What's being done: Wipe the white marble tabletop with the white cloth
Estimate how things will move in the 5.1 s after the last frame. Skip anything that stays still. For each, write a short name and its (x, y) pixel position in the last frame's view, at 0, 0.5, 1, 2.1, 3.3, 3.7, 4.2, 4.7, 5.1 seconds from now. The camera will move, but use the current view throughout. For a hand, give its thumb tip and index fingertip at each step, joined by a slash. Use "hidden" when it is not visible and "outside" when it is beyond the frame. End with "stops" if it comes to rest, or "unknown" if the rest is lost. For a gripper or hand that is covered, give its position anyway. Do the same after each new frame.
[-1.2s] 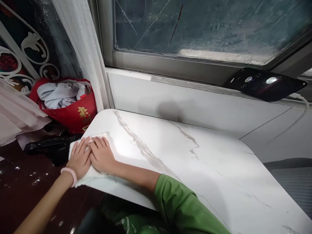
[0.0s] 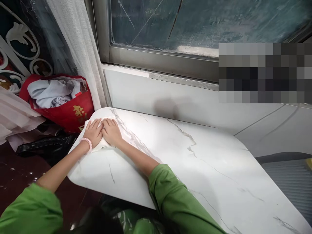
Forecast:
folded white cloth: (100, 135) (88, 165) (113, 129) (129, 177) (140, 119) (147, 153) (168, 176) (169, 132) (168, 131)
left hand: (102, 130)/(104, 124) (91, 160)/(91, 145) (113, 125)/(114, 119) (129, 172)/(134, 158) (141, 116)/(144, 112) (150, 151)/(153, 140) (173, 173)/(177, 157) (172, 128)/(174, 122) (173, 130)/(174, 123)
right hand: (104, 128)/(100, 124) (91, 157)/(87, 149) (115, 124)/(111, 120) (131, 174)/(128, 157) (145, 117)/(141, 111) (153, 150)/(147, 139) (176, 170)/(167, 155) (176, 127)/(170, 121) (175, 128)/(169, 122)

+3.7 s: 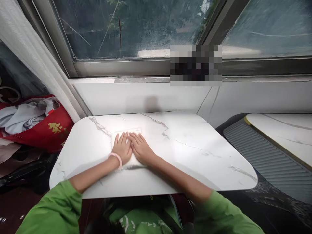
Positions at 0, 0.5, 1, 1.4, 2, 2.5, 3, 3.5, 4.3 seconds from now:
folded white cloth: (129, 150) (150, 164) (146, 126) (145, 126) (168, 166) (188, 173) (170, 125) (173, 128) (229, 164)
left hand: (131, 147)/(132, 137) (153, 160)/(154, 146) (147, 122)/(147, 117) (147, 123)/(148, 118) (177, 164)/(173, 149) (198, 172)/(196, 155) (175, 121)/(174, 115) (177, 123)/(177, 116) (246, 165)/(242, 149)
right hand: (133, 146)/(127, 137) (154, 157)/(145, 146) (149, 120)/(143, 116) (149, 122)/(144, 118) (174, 159)/(166, 149) (195, 165)/(186, 152) (176, 119)/(169, 115) (179, 122)/(172, 117) (246, 159)/(233, 150)

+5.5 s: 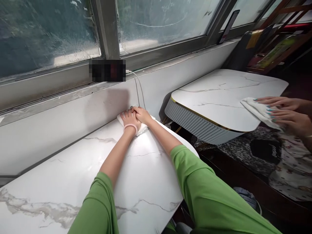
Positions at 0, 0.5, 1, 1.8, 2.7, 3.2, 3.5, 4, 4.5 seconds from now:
folded white cloth: (133, 123) (140, 132) (176, 172) (137, 142) (142, 159) (161, 193) (149, 187) (112, 143) (109, 142)
left hand: (136, 117)/(134, 111) (144, 128)/(139, 119) (188, 173)/(179, 154) (140, 135)/(137, 126) (147, 159)/(141, 144) (168, 191)/(159, 171) (156, 183)/(147, 163) (112, 137)/(113, 131) (108, 137)/(108, 130)
right hand: (136, 114)/(131, 113) (143, 127)/(136, 124) (187, 169)/(173, 158) (139, 134)/(133, 132) (144, 154)/(134, 145) (164, 179)/(152, 164) (151, 173)/(139, 161) (115, 135)/(109, 128) (111, 134)/(105, 129)

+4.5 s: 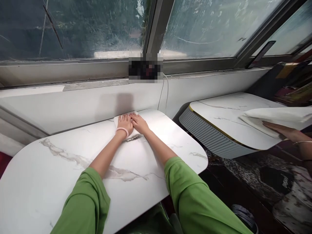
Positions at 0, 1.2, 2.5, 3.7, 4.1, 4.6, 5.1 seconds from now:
folded white cloth: (129, 127) (151, 178) (151, 178) (127, 130) (126, 136) (141, 183) (140, 196)
left hand: (131, 122)/(130, 117) (158, 170)/(154, 155) (159, 170)/(154, 154) (128, 124)/(127, 118) (129, 130)/(125, 123) (146, 176)/(143, 158) (146, 188)/(141, 168)
right hand: (133, 121)/(128, 116) (158, 167)/(151, 156) (158, 165)/(152, 156) (129, 123)/(125, 118) (129, 127)/(123, 123) (144, 169)/(137, 162) (143, 181)/(135, 169)

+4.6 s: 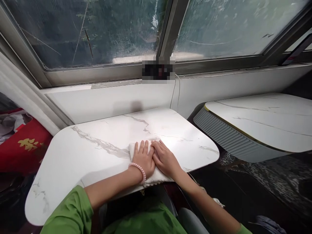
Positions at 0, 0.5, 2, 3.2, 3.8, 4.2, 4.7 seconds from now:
folded white cloth: (150, 162) (148, 171) (135, 162) (117, 129) (120, 178) (105, 140) (102, 131)
left hand: (154, 158)/(152, 144) (154, 166)/(151, 151) (136, 158)/(134, 145) (117, 125)/(117, 120) (120, 170)/(119, 157) (105, 135)/(107, 128) (104, 126)/(105, 121)
right hand: (153, 151)/(148, 146) (152, 160)/(145, 151) (134, 153)/(128, 144) (118, 123)/(114, 121) (122, 166)/(113, 158) (106, 133)/(102, 129) (104, 124)/(101, 122)

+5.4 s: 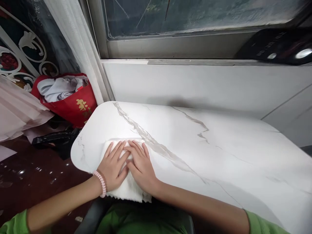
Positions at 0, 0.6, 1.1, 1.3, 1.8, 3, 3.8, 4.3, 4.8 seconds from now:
folded white cloth: (126, 170) (119, 114) (107, 121) (99, 136) (102, 126) (124, 156) (148, 113) (159, 158) (167, 159)
left hand: (126, 165)/(132, 151) (121, 109)/(126, 106) (108, 117)/(112, 110) (97, 132)/(103, 121) (103, 122)/(108, 113) (124, 151)/(127, 137) (151, 110)/(152, 106) (162, 153)/(162, 139) (171, 155)/(176, 141)
right hand: (129, 160)/(120, 150) (123, 107)/(121, 104) (105, 115)/(107, 108) (94, 131)/(96, 120) (101, 120)/(101, 111) (124, 150)/(120, 136) (154, 109)/(148, 103) (163, 152)/(155, 138) (173, 150)/(165, 136)

